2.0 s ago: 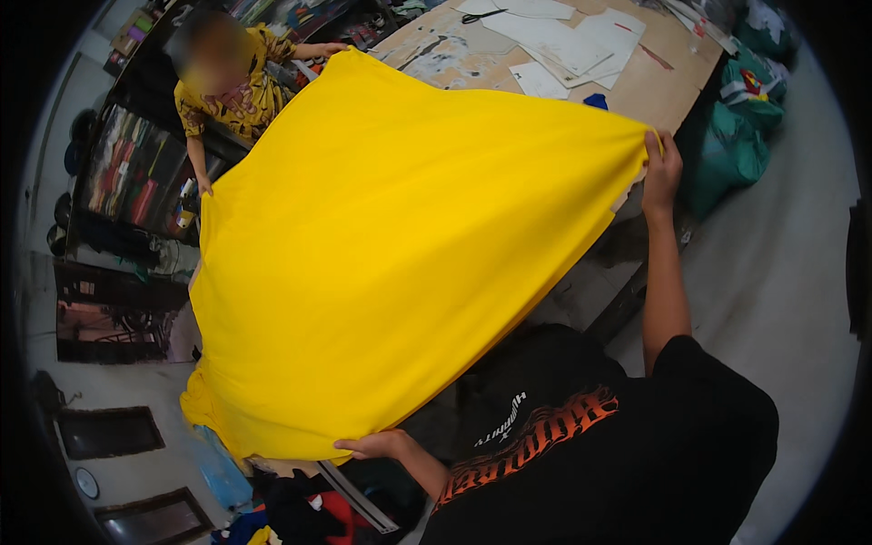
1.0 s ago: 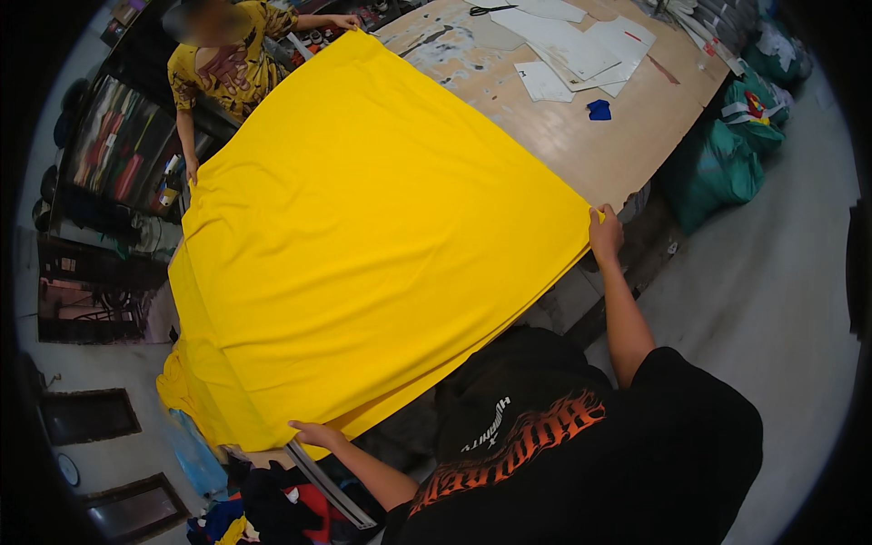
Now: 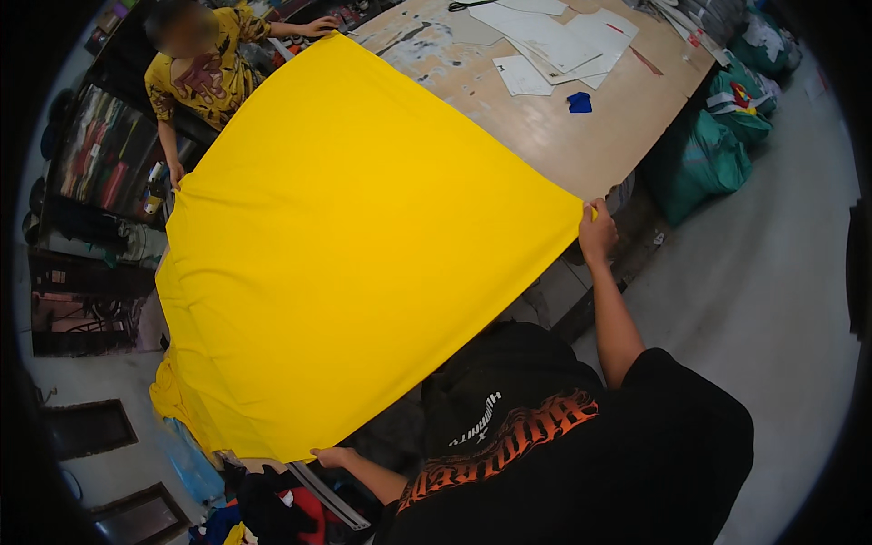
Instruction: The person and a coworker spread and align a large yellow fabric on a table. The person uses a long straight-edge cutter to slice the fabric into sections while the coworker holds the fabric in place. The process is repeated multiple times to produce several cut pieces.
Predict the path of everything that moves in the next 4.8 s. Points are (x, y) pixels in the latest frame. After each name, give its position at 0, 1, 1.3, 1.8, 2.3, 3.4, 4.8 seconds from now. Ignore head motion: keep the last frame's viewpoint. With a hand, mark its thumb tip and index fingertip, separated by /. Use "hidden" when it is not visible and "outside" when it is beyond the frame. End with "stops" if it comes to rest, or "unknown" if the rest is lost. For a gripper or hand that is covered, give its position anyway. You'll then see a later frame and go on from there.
large yellow fabric: (354, 245) (351, 249) (349, 246) (346, 244) (346, 244) (346, 244) (313, 266)
left hand: (306, 450)/(317, 441) (313, 449)/(328, 442) (316, 452)/(325, 450) (305, 354)/(289, 353) (339, 370)/(315, 367) (347, 366)/(320, 364) (274, 422)/(261, 421)
right hand: (588, 204)/(592, 207) (590, 207)/(589, 203) (587, 208)/(589, 201) (511, 193)/(518, 172) (548, 205)/(557, 184) (520, 337)/(526, 337) (425, 277)/(434, 251)

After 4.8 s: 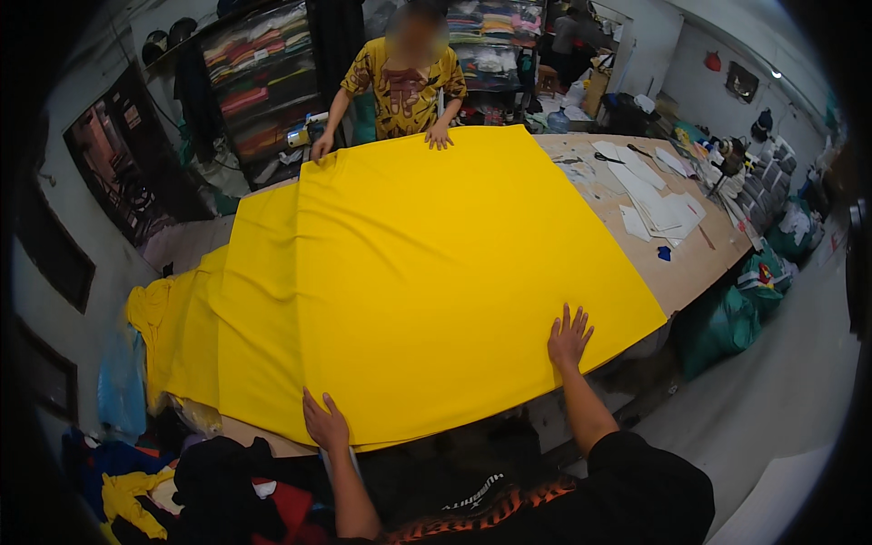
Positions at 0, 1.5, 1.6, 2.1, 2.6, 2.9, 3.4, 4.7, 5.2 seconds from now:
large yellow fabric: (429, 286) (422, 293) (422, 291) (422, 290) (423, 289) (423, 289) (423, 289) (414, 292) (397, 309)
left hand: (325, 396)/(303, 388) (314, 406)/(305, 403) (314, 406)/(305, 403) (310, 412)/(306, 412) (311, 414)/(307, 414) (310, 413)/(308, 414) (310, 413)/(309, 414) (309, 413)/(305, 414) (309, 413)/(299, 411)

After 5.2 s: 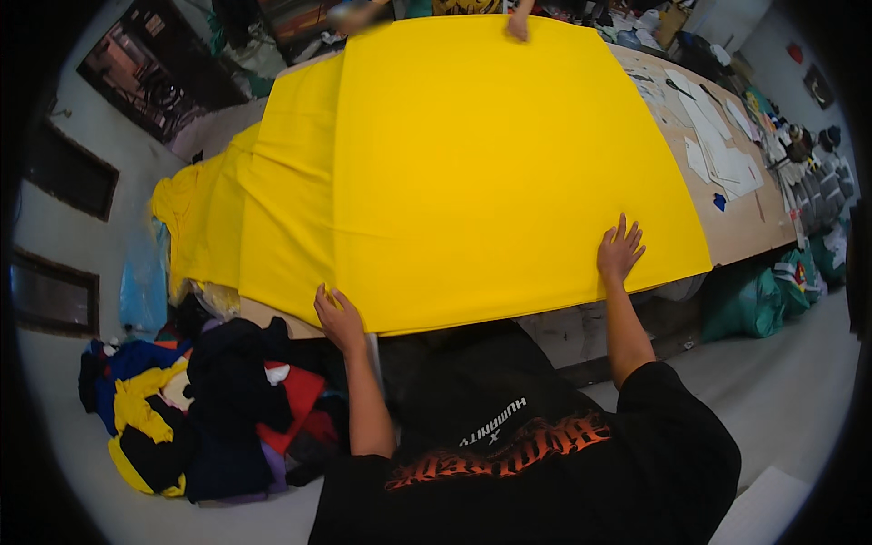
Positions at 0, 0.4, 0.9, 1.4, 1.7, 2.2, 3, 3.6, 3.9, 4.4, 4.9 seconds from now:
electric fabric cutter: (348, 8) (348, 8) (348, 8) (348, 8) (348, 8) (348, 8) (326, 350) outside stops
long metal straight-edge rail: (375, 368) (375, 368) (375, 368) (375, 368) (375, 368) (375, 368) (375, 368) (375, 368) (375, 368) (340, 191) (342, 194)
left hand: (334, 290)/(323, 287) (356, 299)/(348, 290) (410, 307)/(409, 297) (416, 308)/(413, 297) (417, 311)/(413, 298) (381, 291)/(354, 276) (327, 394)/(334, 385) (483, 137)/(490, 126) (413, 268)/(417, 255) (352, 385)/(355, 391) (327, 388)/(342, 406)

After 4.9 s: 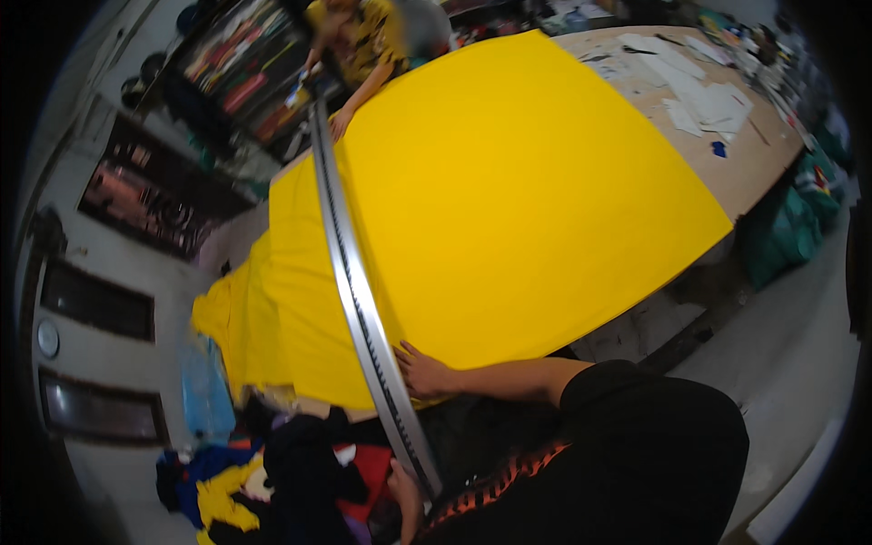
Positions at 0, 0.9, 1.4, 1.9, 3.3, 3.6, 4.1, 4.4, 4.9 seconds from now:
large yellow fabric: (463, 225) (463, 225) (445, 220) (325, 287) (525, 161) (545, 144) (556, 186) (539, 189) (542, 181)
long metal straight-edge rail: (354, 293) (496, 432) stops
left hand: (394, 461)/(412, 473) (379, 416)/(380, 424) (356, 364)/(362, 373) (488, 321)/(494, 328) (580, 260)/(612, 274) (469, 233)/(468, 230) (410, 331)/(412, 324) (446, 353)/(447, 351) (484, 309)/(476, 305)
right hand: (405, 389)/(399, 370) (564, 269)/(571, 244) (562, 270)/(568, 246) (500, 305)/(491, 317) (688, 170)/(669, 173) (743, 148)/(731, 145) (702, 206)/(701, 215) (693, 208)/(691, 212) (739, 148)/(733, 153)

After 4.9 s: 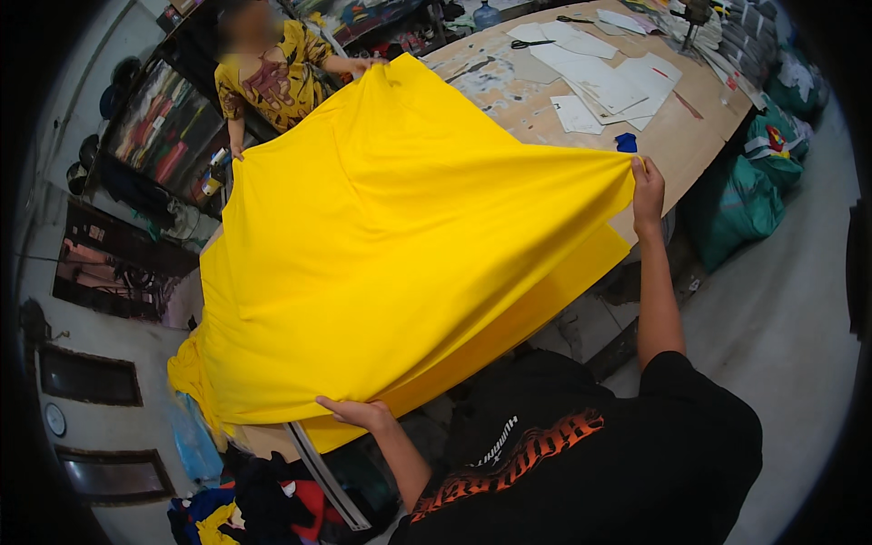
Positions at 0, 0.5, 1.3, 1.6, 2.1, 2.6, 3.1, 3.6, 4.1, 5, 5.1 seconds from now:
large yellow fabric: (381, 252) (387, 258) (406, 251) (397, 260) (395, 270) (398, 267) (404, 264) (415, 268) (414, 269) (366, 289) (366, 291)
left hand: (313, 396)/(324, 383) (339, 395)/(346, 385) (261, 424)/(263, 406) (309, 437)/(313, 426) (322, 439)/(332, 439) (316, 442)/(328, 447) (327, 441)/(335, 451) (318, 442)/(326, 444) (328, 444)/(330, 450) (368, 369)/(348, 367) (361, 374)/(344, 371)
right hand: (631, 161)/(625, 165) (609, 229)/(614, 230) (637, 199)/(635, 206) (635, 219)/(639, 222) (622, 239)/(627, 242) (637, 241)/(641, 244) (623, 245)/(626, 248) (637, 236)/(638, 228) (630, 233)/(634, 223) (577, 214)/(585, 199) (536, 237)/(541, 218)

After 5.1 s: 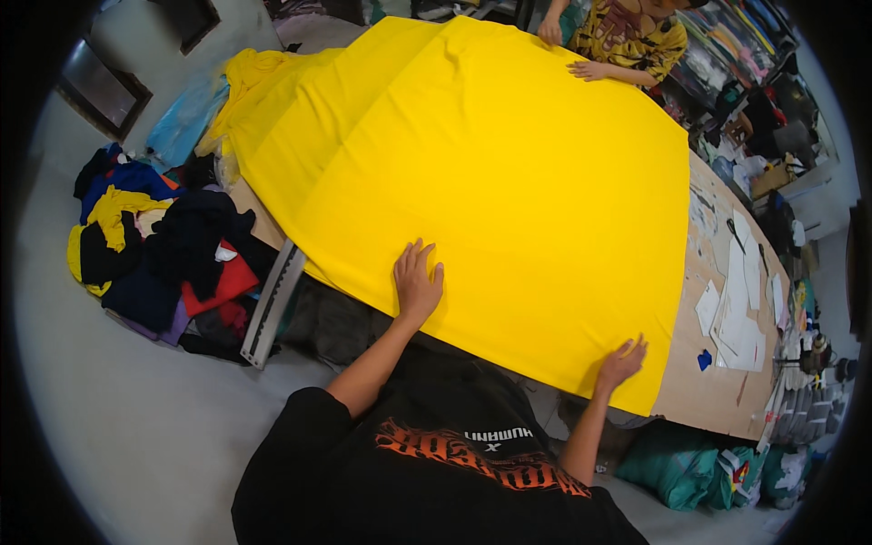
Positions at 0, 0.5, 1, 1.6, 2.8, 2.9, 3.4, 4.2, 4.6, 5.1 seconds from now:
large yellow fabric: (463, 198) (463, 198) (442, 178) (421, 184) (422, 183) (426, 173) (439, 177) stops
left hand: (433, 262)/(423, 242) (275, 218)/(290, 219) (269, 207)/(284, 201) (281, 233)/(285, 237) (265, 218)/(264, 219) (271, 208)/(266, 205) (388, 239)/(389, 216) (393, 243)/(393, 217) (393, 242)/(394, 217) (378, 232)/(376, 210)
right hand: (631, 343)/(644, 336) (552, 309)/(573, 298) stops

